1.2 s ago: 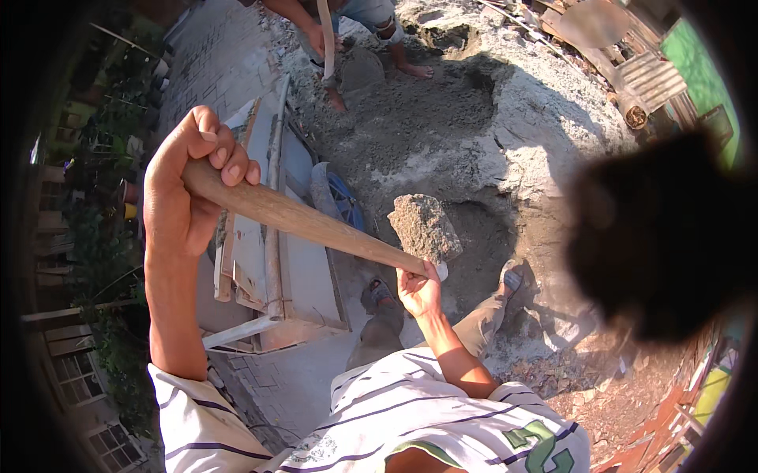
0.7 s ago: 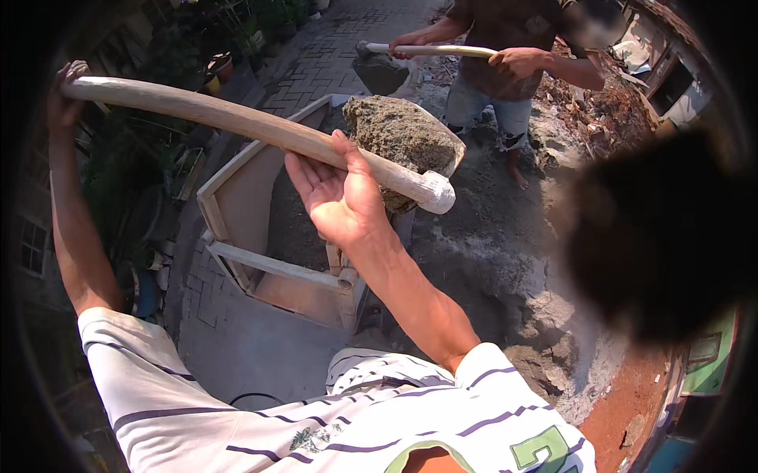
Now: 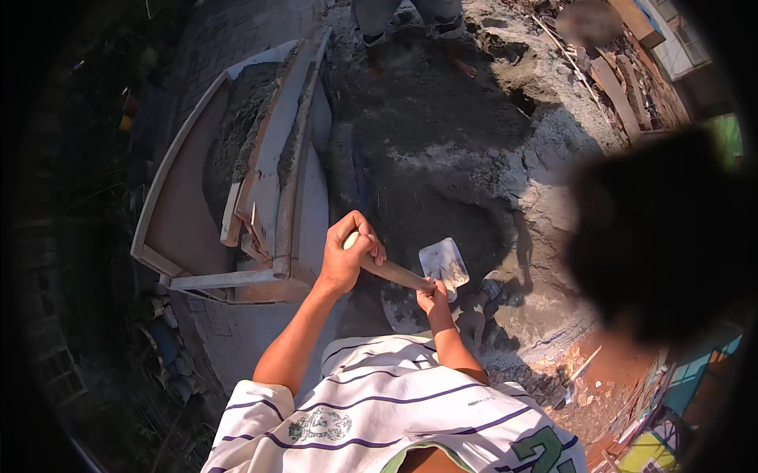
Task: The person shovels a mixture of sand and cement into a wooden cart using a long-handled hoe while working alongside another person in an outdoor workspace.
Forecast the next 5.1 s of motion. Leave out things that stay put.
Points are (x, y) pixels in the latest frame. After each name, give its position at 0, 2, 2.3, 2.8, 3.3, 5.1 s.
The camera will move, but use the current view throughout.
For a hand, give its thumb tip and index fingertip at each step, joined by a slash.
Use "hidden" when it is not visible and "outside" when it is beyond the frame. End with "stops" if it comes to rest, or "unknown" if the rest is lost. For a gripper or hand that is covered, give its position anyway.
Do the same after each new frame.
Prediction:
long-handled wooden hoe: (409, 279) (103, 187) (178, 283) (444, 292) (466, 309) (61, 196)
right hand: (435, 279)/(432, 279) (116, 182)/(126, 179) (305, 228)/(294, 227) (476, 303)/(470, 297) (451, 316)/(452, 317) (155, 104)/(146, 117)

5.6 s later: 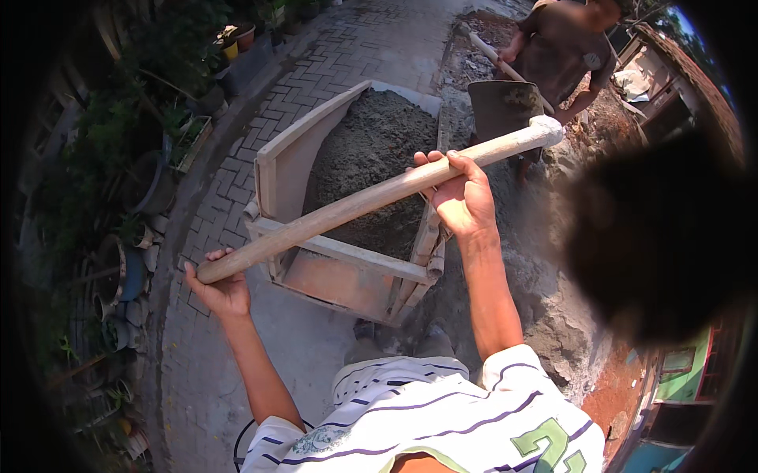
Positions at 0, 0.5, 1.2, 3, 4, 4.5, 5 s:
long-handled wooden hoe: (385, 193) (503, 324) (487, 371) (521, 77) (506, 297) (522, 331) (525, 299)
left hand: (185, 263)/(203, 261) (504, 279)/(496, 274) (525, 358)/(526, 354) unknown
right hand: (452, 154)/(449, 157) (528, 335)/(524, 340) (464, 383)/(465, 382) (535, 121)/(523, 116) (544, 294)/(545, 303) (500, 358)/(501, 358) (501, 314)/(501, 314)

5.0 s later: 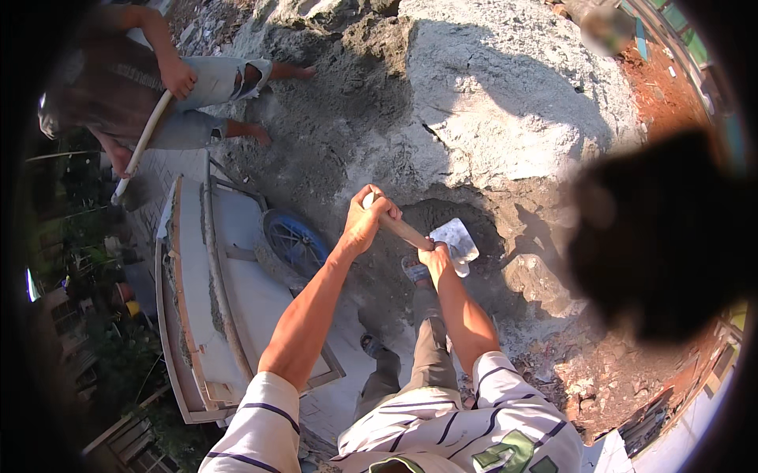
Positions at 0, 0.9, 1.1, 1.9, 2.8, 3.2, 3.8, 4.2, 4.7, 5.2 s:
long-handled wooden hoe: (412, 235) (377, 281) (321, 292) (171, 449) (294, 375) (375, 313) (421, 266) (425, 274) (318, 342) outside
left hand: (388, 198)/(383, 194) (305, 295)/(292, 290) (172, 342)/(166, 339) outside (213, 470)/(205, 464) (382, 335)/(370, 331) (427, 250)/(423, 245) (435, 281)/(429, 275) (170, 442)/(175, 427) unknown
right hand: (432, 237)/(432, 237) (430, 247)/(410, 251) (409, 253)/(393, 252) (139, 380)/(144, 383) (363, 270)/(367, 274) (405, 295)/(401, 291) (423, 259)/(418, 256) (429, 252)/(423, 256) (399, 286)/(401, 285) (155, 391)/(153, 400)

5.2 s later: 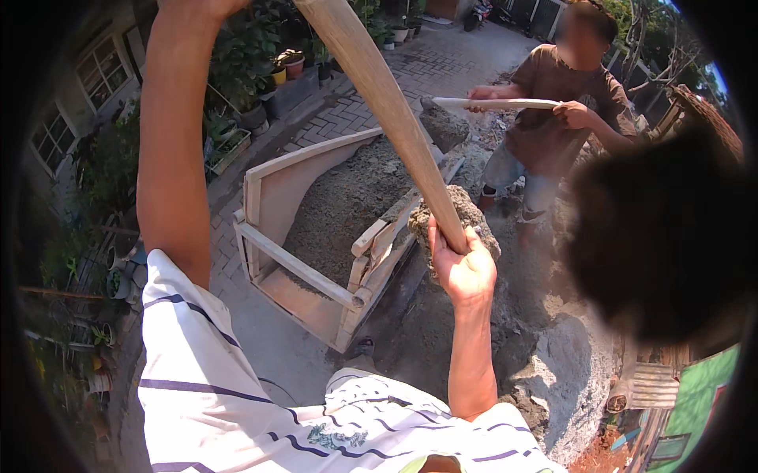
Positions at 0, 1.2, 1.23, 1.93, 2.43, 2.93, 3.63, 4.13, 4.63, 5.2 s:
long-handled wooden hoe: (409, 142) (443, 379) (442, 383) (473, 355) (507, 312) (352, 134) (437, 326) (425, 381) (476, 336) (483, 310)
right hand: (470, 227)/(448, 214) (432, 384)/(433, 386) (429, 385)/(430, 387) (464, 352)/(462, 351) (481, 359)/(478, 352) (445, 168)/(427, 167) (472, 345)/(469, 345) (398, 383)/(398, 384) (459, 335)/(458, 334) (475, 353)/(469, 344)

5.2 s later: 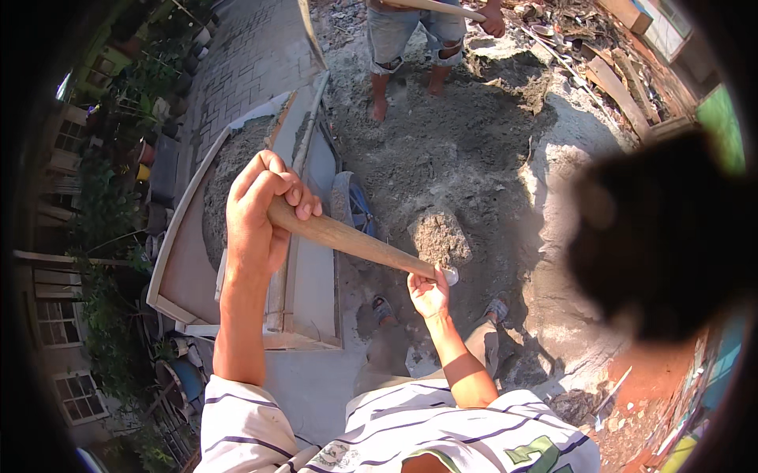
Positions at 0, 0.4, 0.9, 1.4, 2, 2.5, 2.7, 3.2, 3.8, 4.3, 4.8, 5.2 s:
long-handled wooden hoe: (373, 250) (154, 210) (168, 308) (401, 297) (482, 292) (493, 286) (482, 291) (218, 149) (168, 284) (263, 328) (474, 349) (482, 375)
right hand: (443, 267)/(428, 263) (252, 210)/(236, 218) (211, 253)/(209, 252) (428, 303)/(427, 304) (463, 286)/(464, 287) (486, 284)/(481, 286) (487, 292)/(483, 293) (392, 189)/(382, 183) (176, 199)/(184, 197) (389, 237)/(390, 248) (518, 354)/(518, 357) (505, 374)/(505, 375)

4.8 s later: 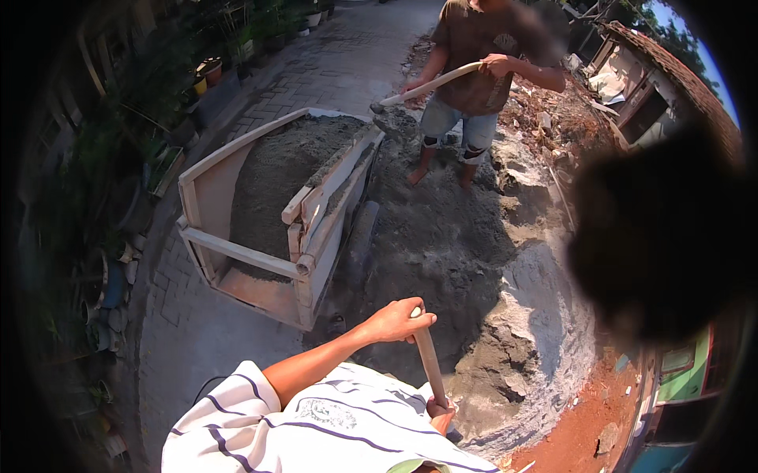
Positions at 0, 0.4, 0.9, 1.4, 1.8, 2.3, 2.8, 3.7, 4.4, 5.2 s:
long-handled wooden hoe: (429, 361) (425, 389) (409, 381) (418, 380) (419, 371) (439, 351) (449, 351) (549, 403) (565, 351) (547, 336)
left hand: (436, 317)/(420, 323) (439, 363)/(421, 357) (399, 364)/(382, 361) (412, 397)/(402, 383) (404, 406)/(405, 387) (320, 388)/(315, 381) (303, 397)/(303, 398) (321, 403)/(319, 403) (318, 416)/(318, 416) (337, 413)/(340, 414)
right hand: (444, 398)/(444, 400) (429, 412)/(428, 413) (431, 390)/(430, 393) (430, 373)/(424, 375) (426, 369)/(422, 373) (448, 347)/(445, 346) (450, 357)/(446, 360) (547, 442)/(551, 421) (589, 334)/(595, 333) (523, 346)/(530, 352)

